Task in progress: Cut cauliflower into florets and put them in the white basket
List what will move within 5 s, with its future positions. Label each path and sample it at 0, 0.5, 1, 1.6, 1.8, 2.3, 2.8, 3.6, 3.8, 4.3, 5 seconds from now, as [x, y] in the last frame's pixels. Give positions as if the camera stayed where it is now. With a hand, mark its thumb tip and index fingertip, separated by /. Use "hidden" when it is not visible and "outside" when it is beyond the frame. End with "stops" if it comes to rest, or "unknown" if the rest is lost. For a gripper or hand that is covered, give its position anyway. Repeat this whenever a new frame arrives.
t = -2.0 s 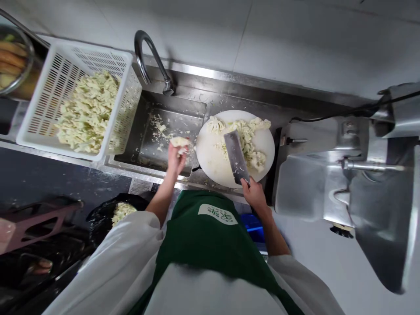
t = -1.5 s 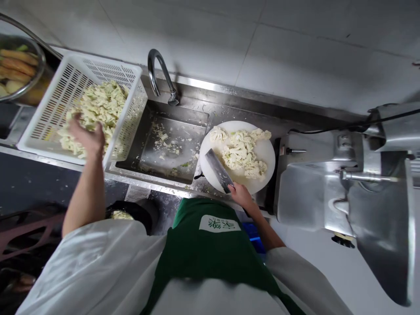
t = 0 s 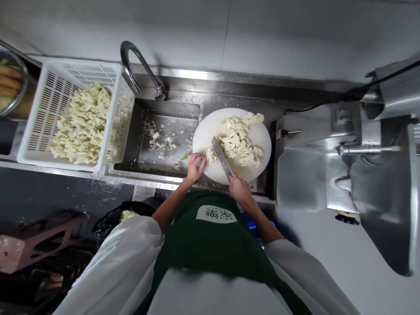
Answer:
steel cleaver: [222, 159] [210, 156] [213, 152] [215, 155] [213, 159] [212, 162] [234, 166] [232, 167] [224, 166] [219, 164] [215, 151]
cauliflower chunk: [209, 157] [205, 159] [205, 157] [202, 155] [202, 155] [199, 157] hidden hidden hidden hidden hidden
left hand: [205, 160]/[206, 159] [208, 162]/[208, 160] [203, 158]/[204, 156] [202, 160]/[204, 158] [201, 160]/[203, 157] [199, 159]/[200, 158] [210, 158]/[209, 144] [209, 161]/[207, 158] stops
right hand: [230, 178]/[231, 179] [221, 175]/[221, 176] [226, 173]/[229, 174] [226, 174]/[228, 176] [225, 177]/[228, 179] [226, 180]/[229, 181] [244, 187]/[245, 189] [240, 190]/[242, 193] [235, 190]/[236, 192] [227, 183]/[229, 184] [222, 176]/[224, 178]

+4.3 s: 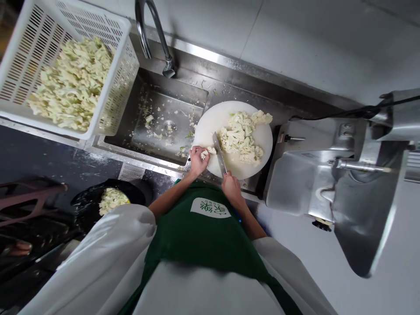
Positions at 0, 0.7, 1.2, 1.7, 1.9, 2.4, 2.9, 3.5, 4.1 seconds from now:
steel cleaver: [220, 155] [218, 142] [243, 144] [260, 158] [264, 158] [260, 157] [251, 153] [265, 160] [262, 155]
handful of cut florets: hidden hidden [218, 148] [219, 151] [215, 148] [181, 135] hidden hidden hidden
small cauliflower piece: hidden hidden hidden hidden hidden hidden hidden [229, 129] [218, 130]
left hand: [209, 152]/[207, 150] [210, 152]/[208, 151] [223, 154]/[217, 143] [222, 154]/[222, 151] [218, 148]/[219, 145] [178, 121]/[184, 127] [32, 66]/[34, 71] [231, 136]/[233, 128] [219, 135]/[221, 129]
right hand: [225, 175]/[225, 176] [221, 167]/[222, 169] [240, 169]/[239, 169] [252, 179]/[250, 180] [253, 179]/[251, 180] [252, 178]/[249, 181] [245, 174]/[243, 178] [254, 180]/[250, 181] [253, 177]/[249, 177]

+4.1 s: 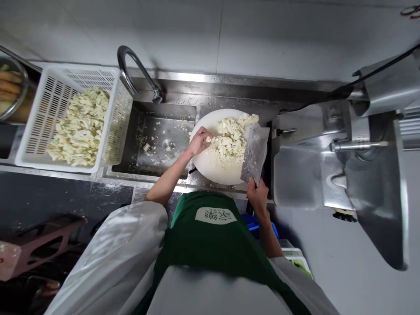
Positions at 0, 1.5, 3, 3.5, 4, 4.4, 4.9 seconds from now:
steel cleaver: [255, 155] [215, 166] [222, 168] [225, 166] [224, 163] [218, 160] [209, 150]
small cauliflower piece: [209, 140] [201, 157] hidden hidden hidden hidden hidden
cauliflower chunk: hidden hidden hidden [211, 131] [206, 155] stops
left hand: [210, 144]/[211, 139] [201, 160]/[203, 160] [168, 123]/[168, 120] [212, 136]/[212, 129] [205, 161]/[203, 156] [204, 159]/[204, 155] [207, 161]/[207, 155]
right hand: [251, 178]/[249, 179] [227, 181]/[229, 182] [234, 187]/[235, 188] [235, 184]/[235, 185] [235, 180]/[236, 181] [233, 180]/[236, 180] [221, 166]/[223, 166]

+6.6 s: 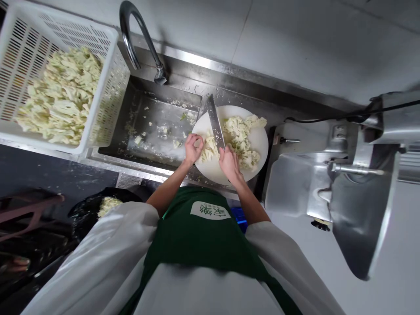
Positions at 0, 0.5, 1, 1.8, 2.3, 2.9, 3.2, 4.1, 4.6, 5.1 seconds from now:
steel cleaver: [215, 123] [217, 122] [261, 144] [211, 162] [218, 165] [230, 156] [227, 146] [228, 155] [217, 151] [216, 156]
cauliflower chunk: hidden hidden hidden hidden [235, 146] [216, 153] [214, 152] [214, 150] [210, 153] [205, 152]
left hand: [202, 140]/[203, 141] [205, 153]/[206, 147] [215, 160]/[214, 150] unknown
right hand: [221, 149]/[223, 151] [220, 143]/[221, 144] [250, 170]/[248, 169] [222, 179]/[223, 181] [222, 181]/[222, 178] [235, 175]/[234, 177] [231, 171]/[231, 172] [235, 174]/[235, 176] [227, 171]/[228, 171] [228, 176]/[230, 178]

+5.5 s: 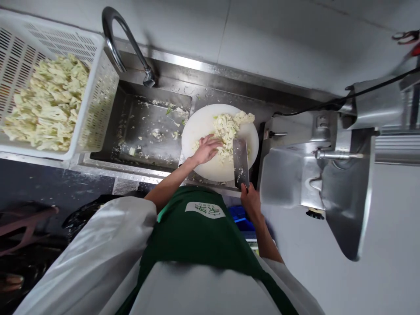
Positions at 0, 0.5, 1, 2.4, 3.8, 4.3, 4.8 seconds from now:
steel cleaver: [241, 163] [238, 167] [231, 184] [227, 175] hidden [219, 171] [222, 171]
handful of cut florets: hidden [203, 146] [203, 146] [203, 151] [3, 84] hidden hidden
left hand: [214, 150]/[218, 147] [216, 173]/[217, 172] [218, 169]/[220, 167] [211, 164]/[207, 154] [13, 84]/[2, 84] [168, 108]/[168, 103] [222, 129]/[221, 118]
right hand: [242, 185]/[242, 186] [239, 189]/[239, 190] [240, 208]/[239, 210] [239, 194]/[240, 196] unknown

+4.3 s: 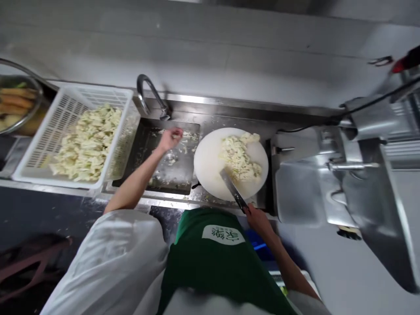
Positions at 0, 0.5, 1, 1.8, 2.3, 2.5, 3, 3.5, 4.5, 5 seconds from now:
steel cleaver: [233, 190] [236, 190] [238, 190] [240, 182] [227, 158] [226, 158] [216, 155] [214, 154] [210, 154] [215, 157]
cauliflower chunk: hidden [230, 144] [224, 155] [218, 168] [217, 168] [217, 168] [216, 170] [220, 167] [219, 168] [215, 170]
left hand: [183, 135]/[183, 132] [232, 149]/[229, 140] [207, 151]/[208, 149] [218, 170]/[215, 163] [217, 170]/[216, 164] [217, 169]/[216, 163] [217, 170]/[215, 164] [223, 171]/[226, 165] [219, 167]/[219, 167] [214, 174]/[214, 173]
right hand: [246, 209]/[246, 212] [247, 209]/[247, 212] [249, 209]/[249, 212] [247, 202]/[246, 205] [232, 177]/[231, 180] [232, 176]/[231, 180] [224, 173]/[223, 175] unknown

